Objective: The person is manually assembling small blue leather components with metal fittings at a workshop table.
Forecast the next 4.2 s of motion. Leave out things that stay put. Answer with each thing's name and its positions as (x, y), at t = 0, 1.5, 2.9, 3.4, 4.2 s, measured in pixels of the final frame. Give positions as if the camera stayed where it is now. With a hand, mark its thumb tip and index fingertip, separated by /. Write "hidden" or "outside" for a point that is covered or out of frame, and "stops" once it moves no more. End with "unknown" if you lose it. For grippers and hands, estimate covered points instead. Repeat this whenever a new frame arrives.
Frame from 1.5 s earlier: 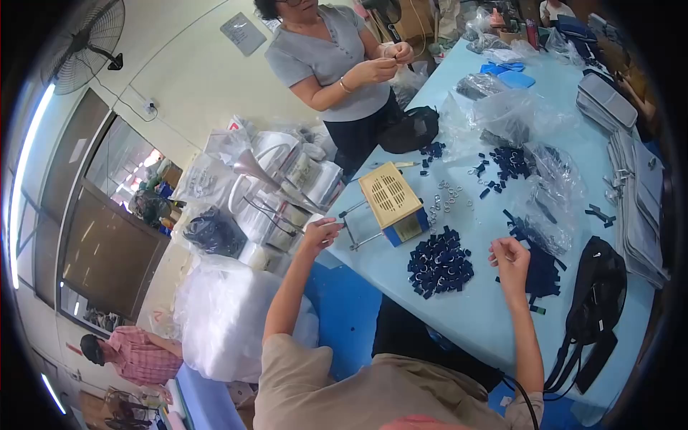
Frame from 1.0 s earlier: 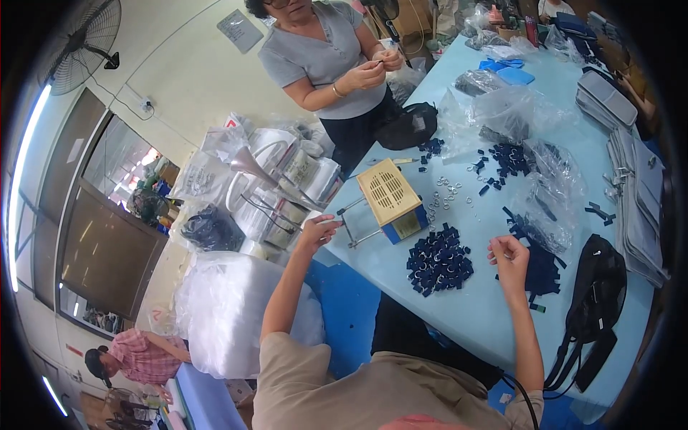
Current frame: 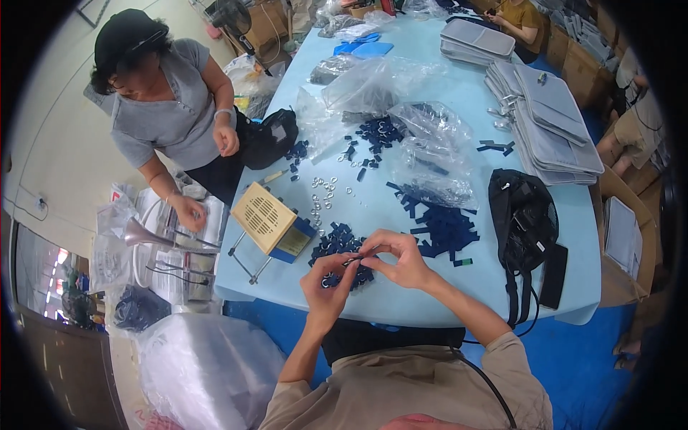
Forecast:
silver metal clasp: hidden (343, 193) (395, 195) (389, 201) (388, 201)
short navy strap: hidden (418, 205) (407, 193) (402, 202) (399, 200)
left hand: (353, 264)/(344, 258) (345, 196)/(345, 188) (397, 200)/(394, 187) (400, 208)/(391, 195) (399, 206)/(400, 196)
right hand: (365, 264)/(361, 252) (420, 223)/(421, 221) (416, 197)/(411, 192) (408, 210)/(408, 200) (410, 208)/(407, 197)

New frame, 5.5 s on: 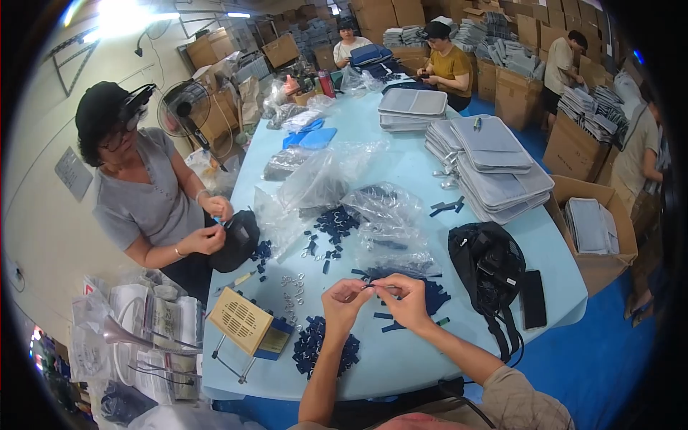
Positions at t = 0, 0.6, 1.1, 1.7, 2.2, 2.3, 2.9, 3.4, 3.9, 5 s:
silver metal clasp: (362, 288) (347, 306) (207, 372) (218, 369) (218, 367) (218, 366) (215, 372) (320, 367) (333, 364) hidden
short navy strap: (370, 285) (354, 300) (214, 366) (224, 363) (224, 362) (224, 361) (221, 367) (327, 363) (339, 360) hidden
left hand: (370, 290)/(365, 287) (355, 306)/(350, 301) (213, 367)/(205, 367) (221, 365)/(217, 363) (223, 366)/(217, 362) (223, 365)/(217, 361) (222, 370)/(213, 369) (324, 370)/(311, 366) (338, 366)/(328, 362) (340, 396)/(339, 394)
right hand: (377, 290)/(374, 282) (365, 302)/(363, 297) (356, 315)/(354, 313) (357, 313)/(356, 313) unknown

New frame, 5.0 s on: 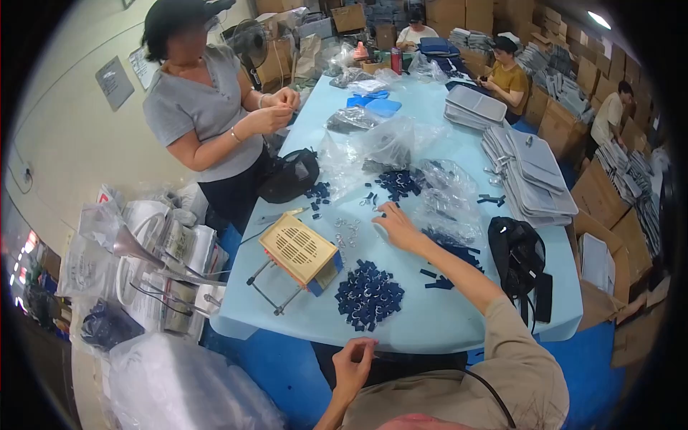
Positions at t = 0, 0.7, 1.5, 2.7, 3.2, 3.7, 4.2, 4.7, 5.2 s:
navy strap loop with metal clasp: (378, 211) (383, 255) (385, 305) (386, 199) hidden hidden hidden hidden hidden
short navy strap: hidden hidden hidden (423, 273) (418, 251) (415, 253) (417, 250) (422, 246) (426, 239)
left hand: (372, 343)/(371, 342) (364, 309)/(362, 304) (376, 312)/(375, 306) (383, 202)/(381, 202) (380, 191)/(372, 187) (370, 187)/(363, 184) (367, 189)/(365, 183) (402, 196)/(400, 186) (369, 211)/(365, 206)
right hand: (388, 230)/(377, 224) (386, 257)/(382, 250) (388, 301)/(386, 300) (425, 280)/(422, 276) (417, 260)/(416, 255) (413, 259)/(413, 254) (415, 256)/(415, 252) (419, 252)/(418, 247) (429, 242)/(425, 237)

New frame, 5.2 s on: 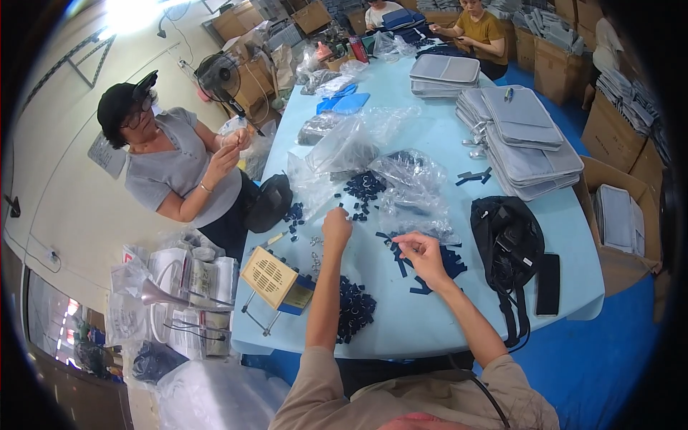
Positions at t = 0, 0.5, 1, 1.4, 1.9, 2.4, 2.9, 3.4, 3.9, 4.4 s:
short navy strap: (396, 244) (398, 239) (388, 251) (384, 256) (386, 258) (381, 264) (384, 264) (390, 263) (355, 303) (258, 338)
silver metal clasp: hidden (346, 219) (379, 256) (374, 259) (377, 262) (376, 267) (380, 265) (386, 265) (350, 307) (254, 343)
left hand: (349, 219)/(346, 215) (345, 224)/(346, 219) (377, 254)/(378, 248) (372, 259)/(372, 254) (373, 260)/(373, 255) (378, 263)/(380, 257) (381, 265)/(381, 260) (385, 269)/(382, 264) (354, 310)/(349, 306) (258, 341)/(250, 338)
right hand: (400, 246)/(394, 242) (399, 245)/(397, 237) (396, 248)/(392, 244) (393, 253)/(391, 252) (394, 252)/(392, 251) (389, 262)/(388, 256) (388, 268)/(387, 262) (394, 266)/(393, 262) (361, 306)/(361, 303) (394, 281)/(397, 279)

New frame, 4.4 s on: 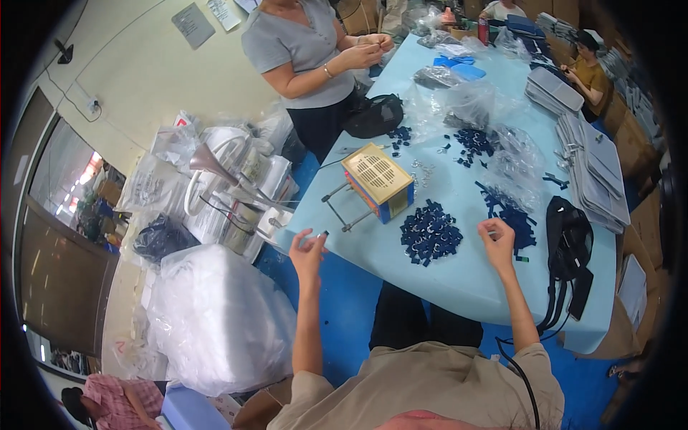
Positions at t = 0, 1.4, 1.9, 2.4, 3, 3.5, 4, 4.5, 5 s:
short navy strap: (325, 233) (333, 219) (331, 219) (360, 244) (430, 274) (440, 263) hidden hidden hidden
silver metal clasp: (317, 238) (326, 223) (324, 223) (353, 246) (423, 274) (435, 263) hidden hidden hidden
silver metal clasp: hidden hidden hidden hidden hidden hidden hidden (426, 172) (460, 212)
left hand: (325, 236)/(314, 231) (332, 220)/(324, 214) (329, 219)/(323, 214) (358, 246)/(346, 235) (430, 277)/(420, 261) (440, 265)/(435, 256) (434, 191)/(433, 188) (427, 185)/(429, 186) (459, 214)/(461, 207)
right hand: (479, 226)/(481, 226) (489, 218)/(491, 218) (488, 219)/(489, 219) (451, 246)/(451, 243) (437, 275)/(436, 268) (450, 263)/(449, 256) (495, 232)/(496, 220) (485, 227)/(489, 222) (484, 229)/(484, 222)

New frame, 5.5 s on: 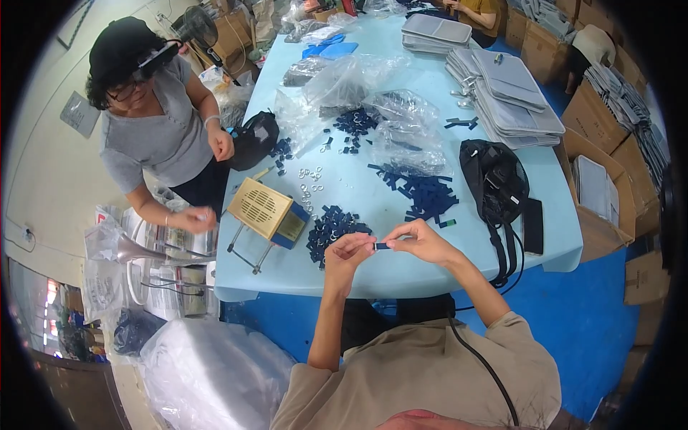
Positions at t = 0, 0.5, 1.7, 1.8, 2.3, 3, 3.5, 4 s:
short navy strap: (382, 246) (376, 263) (375, 265) (373, 264) (242, 270) (249, 263) stops
silver metal clasp: (373, 246) (377, 262) (370, 268) (368, 268) (236, 276) (243, 270) stops
left hand: (371, 247)/(368, 237) (370, 263)/(366, 255) (373, 271)/(368, 265) (369, 272)/(364, 266) (241, 273)/(234, 274) (248, 266)/(240, 265) stops
right hand: (390, 245)/(384, 244) (386, 260)/(382, 256) (379, 265)/(377, 262) (378, 263)/(377, 262) (397, 237)/(397, 244) stops

